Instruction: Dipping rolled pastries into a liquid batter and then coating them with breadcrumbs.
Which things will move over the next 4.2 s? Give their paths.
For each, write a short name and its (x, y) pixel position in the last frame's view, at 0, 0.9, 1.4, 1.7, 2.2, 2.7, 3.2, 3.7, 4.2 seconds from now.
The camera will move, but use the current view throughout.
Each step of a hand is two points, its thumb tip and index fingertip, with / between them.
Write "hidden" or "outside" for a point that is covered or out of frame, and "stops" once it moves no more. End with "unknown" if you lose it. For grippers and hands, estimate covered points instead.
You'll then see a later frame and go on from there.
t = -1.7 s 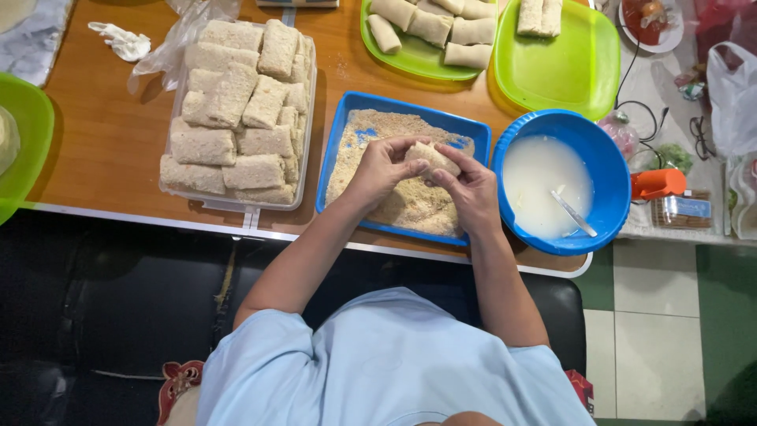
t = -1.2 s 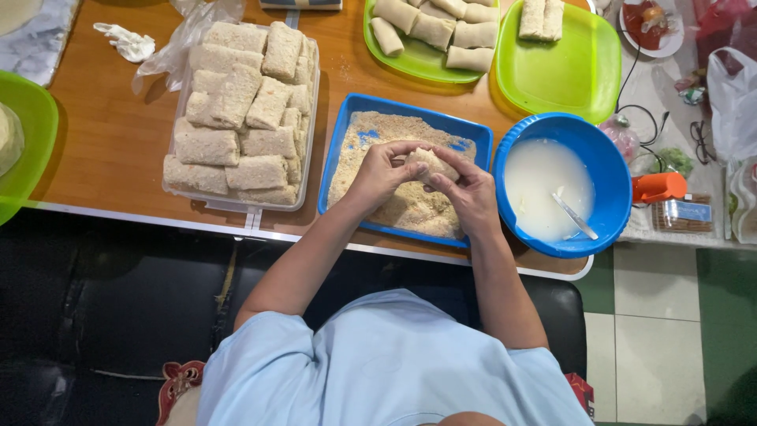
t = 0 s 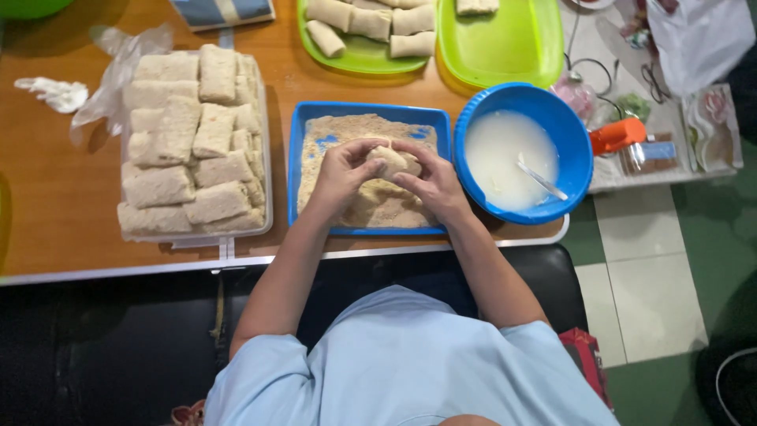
breadcrumb-coated pastry roll: (392, 162) (392, 160) (399, 165) (401, 171) (451, 116) outside outside outside outside
left hand: (382, 162)/(386, 144) (379, 172)/(371, 145) (380, 200)/(367, 150) (376, 200)/(366, 151) (388, 199)/(382, 153) (399, 200)/(400, 153) (396, 198)/(398, 158) stops
right hand: (395, 178)/(395, 146) (397, 178)/(406, 148) (394, 177)/(402, 148) (392, 185)/(399, 156) (442, 144)/(438, 111) outside outside outside outside

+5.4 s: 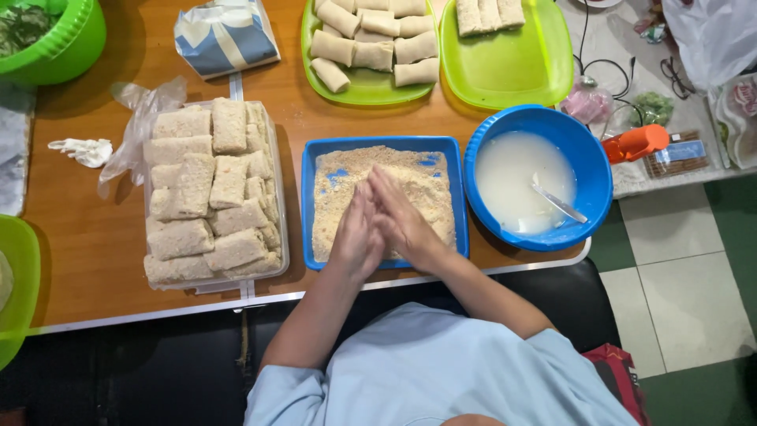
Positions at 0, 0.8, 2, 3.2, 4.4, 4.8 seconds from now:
left hand: (355, 187)/(381, 170) (396, 209)/(405, 188) (388, 201)/(394, 182) (386, 199)/(389, 173) (361, 178)/(387, 167) (393, 207)/(394, 181)
right hand: (374, 215)/(375, 172) (400, 205)/(401, 182) (403, 207)/(396, 198) (404, 202)/(397, 192) (375, 235)/(369, 181) (395, 203)/(386, 178)

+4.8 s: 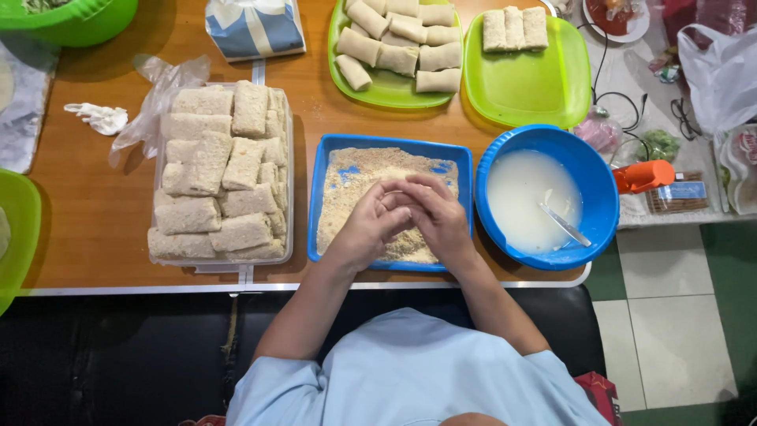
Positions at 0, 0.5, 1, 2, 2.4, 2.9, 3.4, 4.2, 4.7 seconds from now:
left hand: (406, 210)/(409, 184) (409, 209)/(412, 201) (396, 207)/(398, 205) (412, 197)/(395, 206) (402, 201)/(407, 188) (398, 212)/(411, 175) (399, 200)/(400, 169) (408, 200)/(408, 184) (405, 212)/(415, 204)
right hand: (408, 206)/(403, 180) (419, 200)/(417, 192) (430, 215)/(426, 219) (415, 208)/(412, 199) (410, 215)/(408, 205) (388, 232)/(383, 185) (390, 223)/(406, 171) (421, 200)/(415, 187) (411, 211)/(405, 186)

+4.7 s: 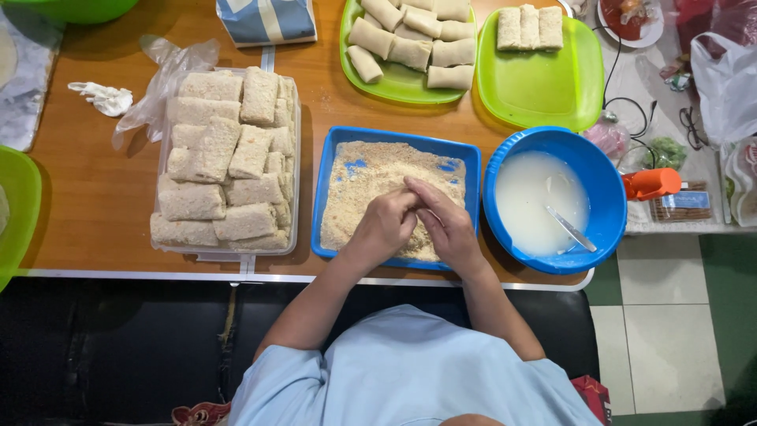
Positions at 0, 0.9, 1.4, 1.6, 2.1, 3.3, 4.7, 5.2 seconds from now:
plain uncoated pastry roll: (452, 9) (452, 9) (452, 9) (452, 9) (452, 9) hidden (400, 39) (424, 183)
left hand: (412, 210)/(423, 202) (418, 203)/(409, 197) (405, 200)/(410, 187) (409, 194)/(415, 180) (409, 183)/(411, 173) (396, 212)/(400, 187) (404, 198)/(397, 159) (431, 202)/(423, 168)
right hand: (419, 209)/(414, 183) (425, 202)/(430, 199) (424, 191)/(417, 184) (433, 193)/(419, 179) (423, 195)/(427, 188) unknown

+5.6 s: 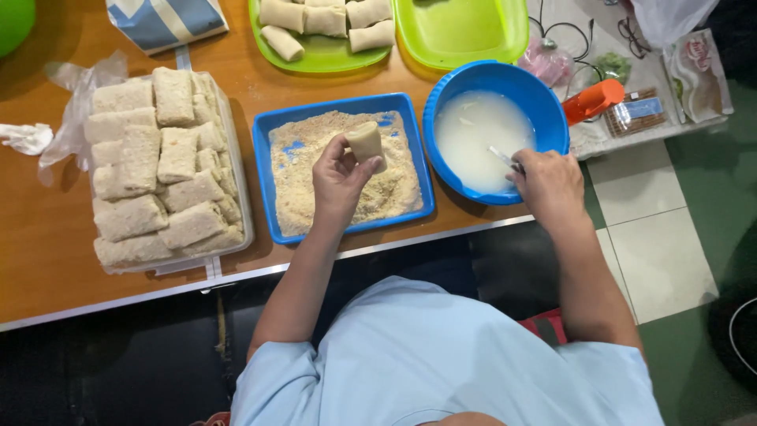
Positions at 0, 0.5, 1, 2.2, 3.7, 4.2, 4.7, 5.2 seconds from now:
plain uncoated pastry roll: (365, 144) (372, 147) (376, 141) hidden (465, 133) (464, 144) (468, 172) (468, 165)
metal fork: (507, 161) (499, 147) (529, 140) (550, 168) (531, 151) (506, 156) (529, 154) (548, 167)
left hand: (379, 159)/(366, 134) (385, 163)/(372, 133) (389, 160)/(371, 118) (467, 139)/(469, 141) (452, 161)/(464, 144) (449, 163)/(459, 145) stops
right hand: (510, 177)/(516, 164) (531, 162)/(514, 149) (548, 146)/(549, 150) (582, 171)/(571, 169) (557, 159)/(551, 156) (530, 162)/(523, 158) (558, 165)/(552, 159) (583, 181)/(569, 176)

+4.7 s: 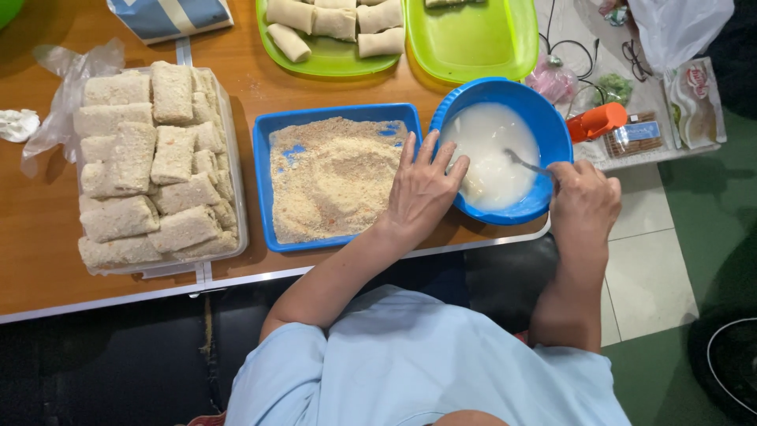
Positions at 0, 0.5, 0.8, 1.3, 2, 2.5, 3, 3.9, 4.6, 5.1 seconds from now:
plain uncoated pastry roll: (470, 185) (471, 178) (468, 181) (469, 168) (457, 157) (456, 152) (457, 153) (456, 159) (457, 144) (463, 144)
metal fork: (531, 167) (550, 181) (527, 199) (534, 161) (512, 184) (540, 154) (513, 175) (527, 182) (515, 171) (545, 159)
left hand: (450, 174)/(460, 156) (449, 174)/(458, 158) (451, 177)/(458, 158) (451, 179)/(458, 157) (448, 176)/(458, 157) (451, 178)/(459, 157) (454, 184)/(458, 155) stops
right hand: (559, 178)/(553, 172) (583, 195)/(570, 190) (553, 207)/(547, 199) (558, 176)/(551, 169) (540, 190)/(530, 183) (567, 167)/(557, 160) (536, 183)/(528, 176) (545, 188)/(540, 182) (541, 181)/(544, 173) (560, 167)/(562, 170)

